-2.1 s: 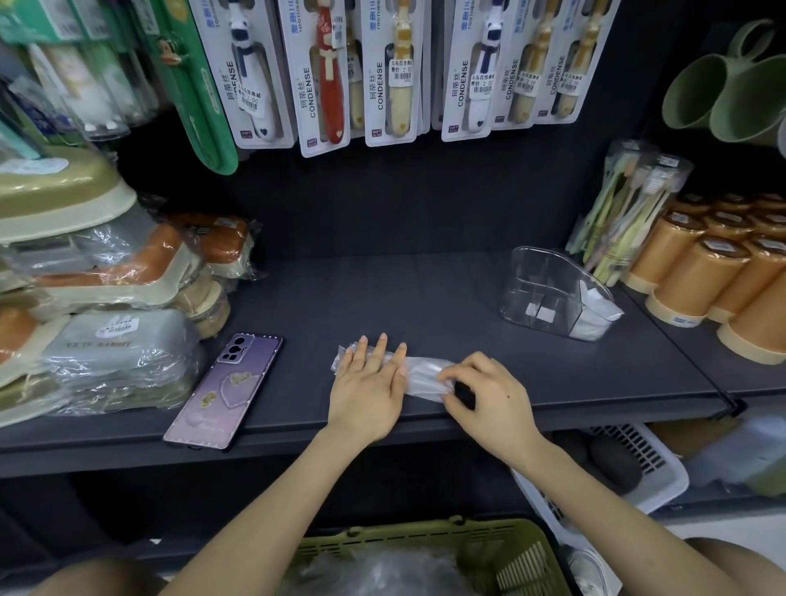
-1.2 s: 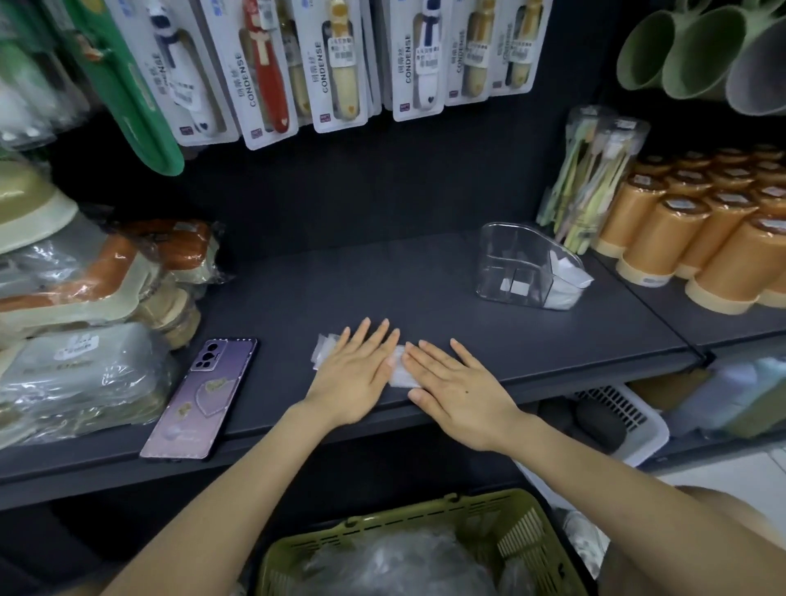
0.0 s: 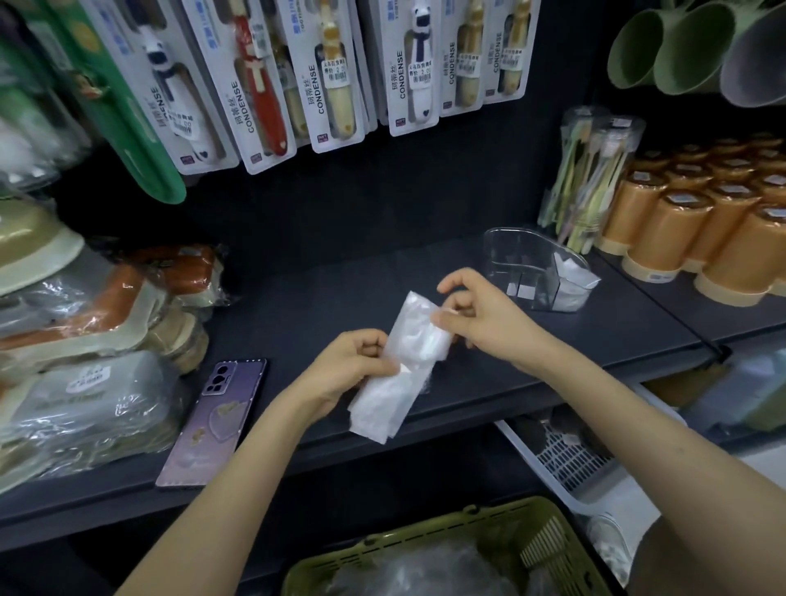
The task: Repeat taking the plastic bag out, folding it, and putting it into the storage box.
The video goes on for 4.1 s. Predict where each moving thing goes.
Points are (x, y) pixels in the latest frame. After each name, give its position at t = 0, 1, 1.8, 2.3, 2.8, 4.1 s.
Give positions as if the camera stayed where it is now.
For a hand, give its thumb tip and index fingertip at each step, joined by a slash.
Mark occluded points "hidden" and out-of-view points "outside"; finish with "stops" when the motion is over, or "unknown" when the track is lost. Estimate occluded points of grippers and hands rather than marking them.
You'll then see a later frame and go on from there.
translucent plastic bag: (402, 366) (414, 384) (481, 322) (582, 265) (565, 288) (535, 331)
clear plastic storage box: (536, 270) (536, 270) (536, 270) (527, 267) (538, 278) (504, 310)
left hand: (398, 369)/(400, 359) (413, 374)/(418, 361) (468, 331)/(464, 332) (519, 256)/(474, 238) (520, 287)/(485, 239) (503, 335)/(471, 264)
right hand: (430, 314)/(435, 294) (432, 349)/(412, 347) (496, 322)/(501, 320) (598, 264)/(607, 266) (578, 287)/(587, 290) (523, 342)/(537, 312)

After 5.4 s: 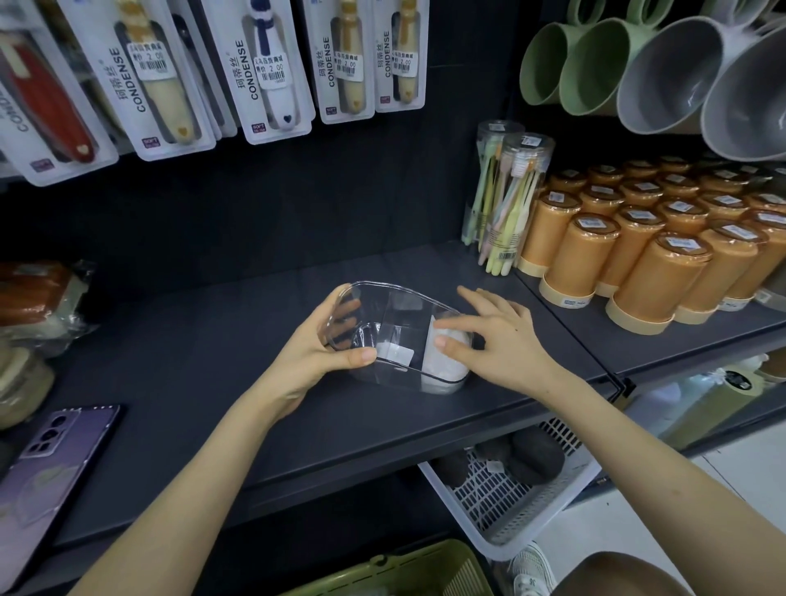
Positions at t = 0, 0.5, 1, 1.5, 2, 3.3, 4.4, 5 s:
translucent plastic bag: (445, 351) (442, 350) (446, 332) (447, 323) stops
clear plastic storage box: (400, 338) (405, 337) (408, 322) (400, 317) stops
translucent plastic bag: hidden hidden hidden hidden outside outside (205, 550) (233, 583)
left hand: (380, 365)/(358, 286) (374, 350)/(354, 284) (387, 323)/(357, 273) (281, 437)/(248, 375) (183, 491)/(179, 436) outside outside/(145, 533) (168, 548)/(145, 582)
right hand: (440, 341)/(426, 320) (440, 343)/(451, 331) (461, 333)/(477, 323) (383, 572)/(391, 580) outside (291, 557)/outside (314, 400)/(296, 404) (339, 421)/(360, 357)

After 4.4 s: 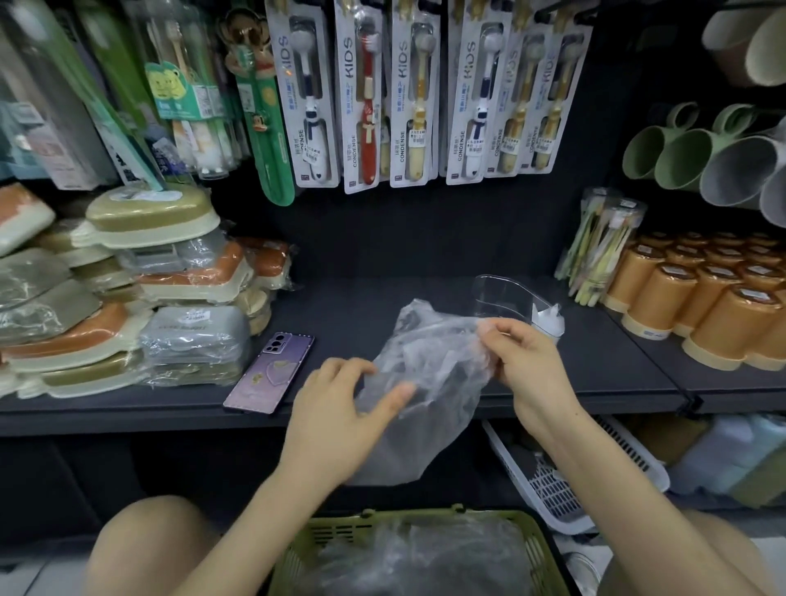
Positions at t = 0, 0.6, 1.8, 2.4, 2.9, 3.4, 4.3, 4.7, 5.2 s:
translucent plastic bag: (420, 387) (423, 417) (405, 407) (359, 385) (354, 388) (375, 381) (414, 330) (416, 333) (422, 329)
left hand: (411, 390)/(382, 377) (388, 392)/(381, 401) (393, 309)/(397, 318) (296, 294)/(291, 295) (306, 290)/(309, 292) (334, 289)/(334, 293) (359, 268)/(367, 290) (364, 338)/(358, 353) (352, 346)/(348, 342)
right hand: (480, 328)/(470, 327) (498, 337)/(508, 310) (474, 305)/(461, 297) (450, 376)/(444, 349) (462, 344)/(475, 371) (470, 332)/(471, 316) (465, 343)/(465, 332) (467, 344)/(466, 343) (531, 349)/(532, 345)

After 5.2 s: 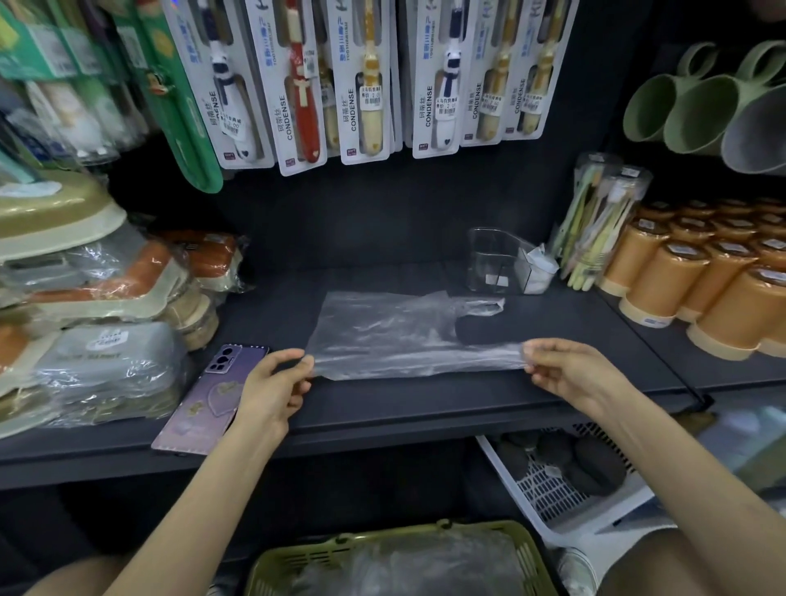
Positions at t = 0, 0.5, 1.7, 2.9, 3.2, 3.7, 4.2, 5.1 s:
translucent plastic bag: (393, 335) (401, 347) (407, 361) (387, 370) (400, 364) (398, 374) (393, 348) (386, 384)
left hand: (311, 359)/(307, 355) (314, 376)/(317, 366) (360, 391)/(340, 350) (370, 324)/(352, 301) (362, 324)/(346, 302) (366, 325)/(349, 300) (368, 386)/(364, 342) (301, 387)/(335, 400)
right hand: (521, 352)/(523, 348) (537, 374)/(534, 372) (457, 426)/(440, 391) (376, 346)/(383, 316) (440, 338)/(442, 310) (409, 312)/(410, 293) (396, 384)/(399, 379) (416, 387)/(414, 398)

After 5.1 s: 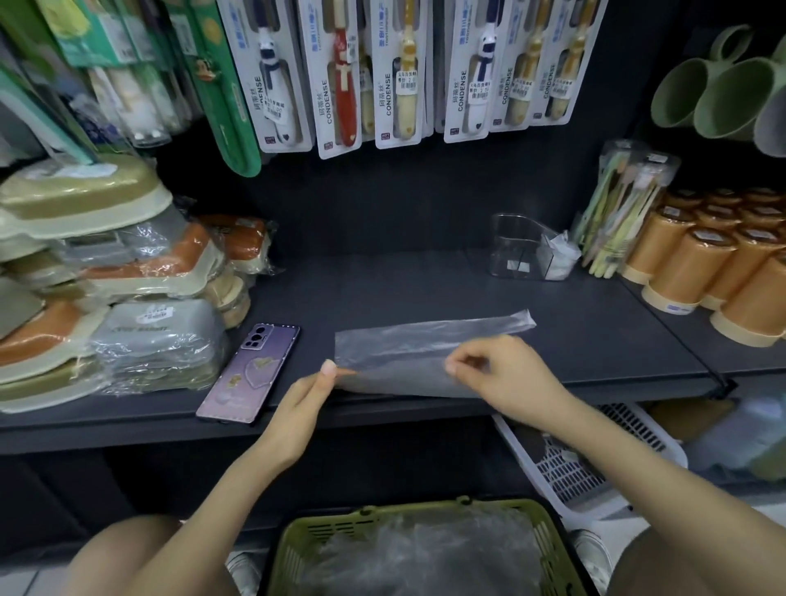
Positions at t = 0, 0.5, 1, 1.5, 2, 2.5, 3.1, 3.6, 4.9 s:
translucent plastic bag: (418, 359) (415, 354) (421, 355) (417, 353) (408, 349) (426, 351) (425, 351) (425, 338) (425, 334)
left hand: (340, 358)/(368, 374) (349, 342)/(321, 321) (385, 355)/(373, 324) (386, 356)/(366, 319) (395, 358)/(370, 323) (395, 360)/(372, 326) (391, 360)/(371, 327) (380, 364)/(370, 358) (405, 336)/(390, 309)
right hand: (445, 363)/(443, 374) (406, 329)/(407, 337) (412, 330)/(408, 341) (411, 323)/(411, 329) (406, 324)/(405, 311) (479, 338)/(471, 314) (456, 375)/(457, 360) (463, 339)/(465, 350) (455, 324)/(464, 334)

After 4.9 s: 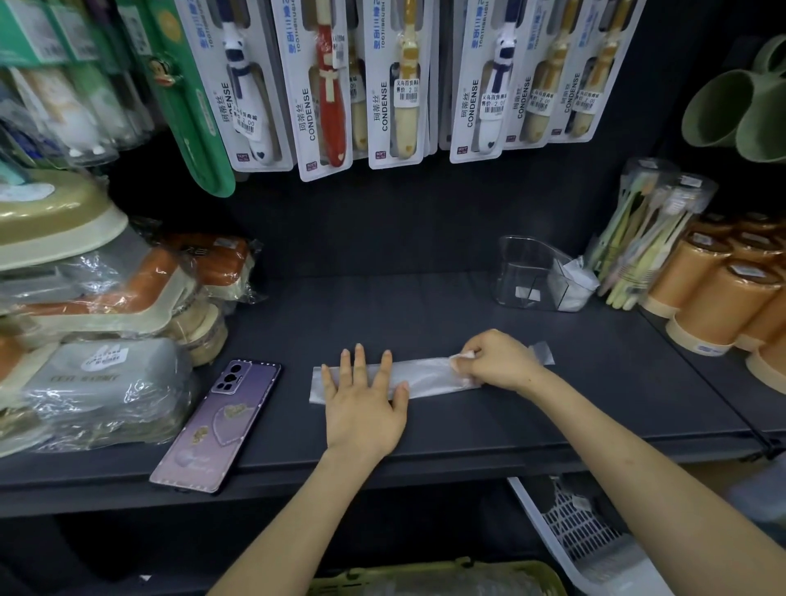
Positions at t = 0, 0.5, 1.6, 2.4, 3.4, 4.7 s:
translucent plastic bag: (424, 375) (427, 377) (442, 405) (403, 361) (394, 393) (415, 394)
left hand: (401, 378)/(385, 343) (410, 382)/(392, 343) (480, 456)/(474, 400) (409, 363)/(432, 367) (392, 364)/(394, 345) (415, 395)/(414, 356)
right hand: (458, 363)/(469, 376) (453, 388)/(435, 351) (527, 438)/(530, 427) (430, 368)/(425, 371) (433, 401)/(441, 402) (433, 399)/(432, 363)

